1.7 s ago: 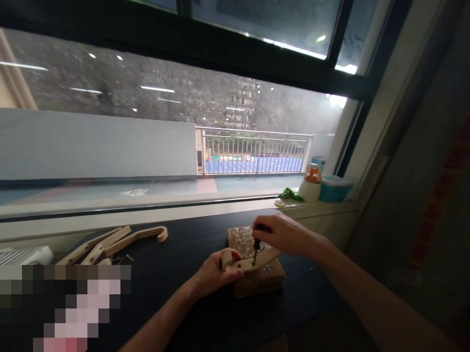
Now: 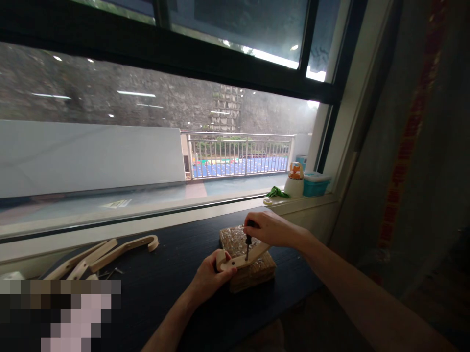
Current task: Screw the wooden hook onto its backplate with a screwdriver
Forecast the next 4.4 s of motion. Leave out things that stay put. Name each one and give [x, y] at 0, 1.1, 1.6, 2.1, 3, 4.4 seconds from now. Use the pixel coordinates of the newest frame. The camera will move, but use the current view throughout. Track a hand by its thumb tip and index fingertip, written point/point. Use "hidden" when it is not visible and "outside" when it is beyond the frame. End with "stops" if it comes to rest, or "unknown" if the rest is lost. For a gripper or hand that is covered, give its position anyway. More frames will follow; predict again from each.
left hand: [236, 268]/[230, 264] [236, 268]/[230, 264] [236, 268]/[230, 265] [236, 267]/[230, 264] [231, 264]/[230, 247] [225, 255]/[227, 263]

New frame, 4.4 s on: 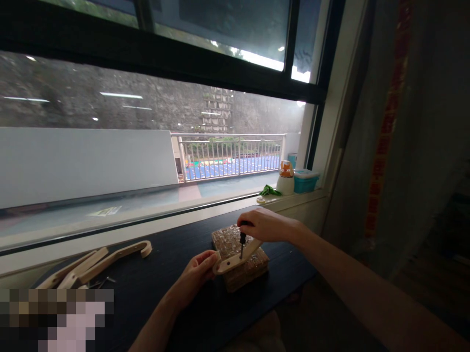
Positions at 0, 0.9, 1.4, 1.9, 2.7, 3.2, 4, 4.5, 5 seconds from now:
black-handled screwdriver: [242, 238] [240, 239] [237, 239] [240, 238] [231, 246] stops
particleboard backplate block: [241, 257] [238, 258] [239, 257] [241, 255] [229, 263] stops
left hand: [219, 255]/[221, 263] [216, 247]/[216, 266] [219, 252]/[217, 255] [227, 265]/[234, 262] [223, 272]/[220, 279] [224, 272]/[222, 257] [222, 272]/[219, 265] [220, 276]/[219, 270] [220, 279]/[221, 267]
right hand: [241, 228]/[238, 230] [240, 231]/[237, 229] [237, 233]/[234, 232] [242, 231]/[238, 233] [230, 240]/[229, 241] [235, 240]/[229, 240] [235, 238]/[228, 241] stops

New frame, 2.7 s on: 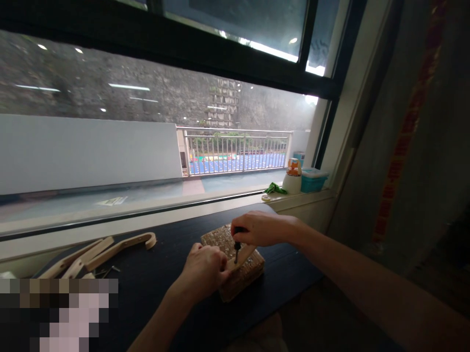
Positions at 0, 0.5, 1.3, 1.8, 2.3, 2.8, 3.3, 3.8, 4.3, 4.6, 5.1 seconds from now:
left hand: [228, 270]/[225, 277] [228, 270]/[227, 255] [227, 269]/[224, 263] [225, 274]/[223, 267] stops
right hand: [237, 238]/[235, 239] [242, 238]/[236, 238] [243, 237]/[234, 238] [244, 237]/[234, 238] [246, 235]/[236, 237] [246, 236]/[235, 236] [242, 234]/[236, 236] stops

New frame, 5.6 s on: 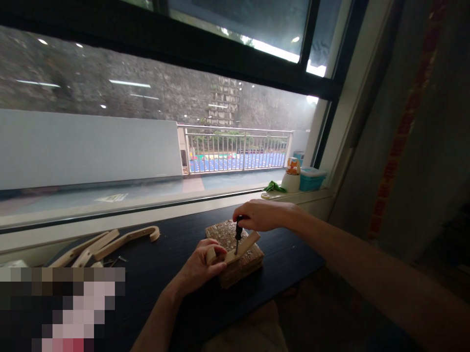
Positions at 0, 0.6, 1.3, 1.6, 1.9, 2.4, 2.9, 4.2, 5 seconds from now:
particleboard backplate block: [236, 253] [236, 253] [238, 247] stops
left hand: [225, 264]/[226, 256] [224, 263]/[224, 253] [233, 278]/[237, 258] [233, 277]/[237, 256] [235, 276]/[237, 254] [234, 277]/[237, 255] [234, 277]/[237, 255] [234, 277]/[237, 254] [223, 250]/[222, 238]

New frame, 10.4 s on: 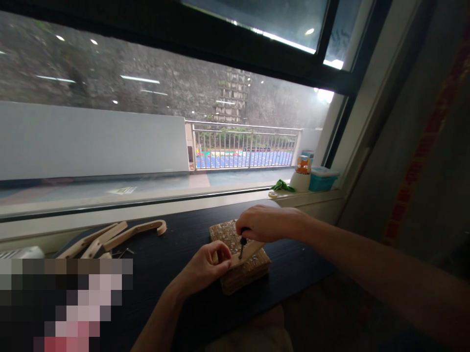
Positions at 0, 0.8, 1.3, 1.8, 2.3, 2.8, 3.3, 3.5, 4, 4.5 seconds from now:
left hand: [233, 262]/[233, 261] [233, 262]/[233, 260] [232, 263]/[233, 262] [233, 263]/[233, 261] [234, 262]/[232, 262] [236, 261]/[235, 240] [237, 262]/[232, 257] stops

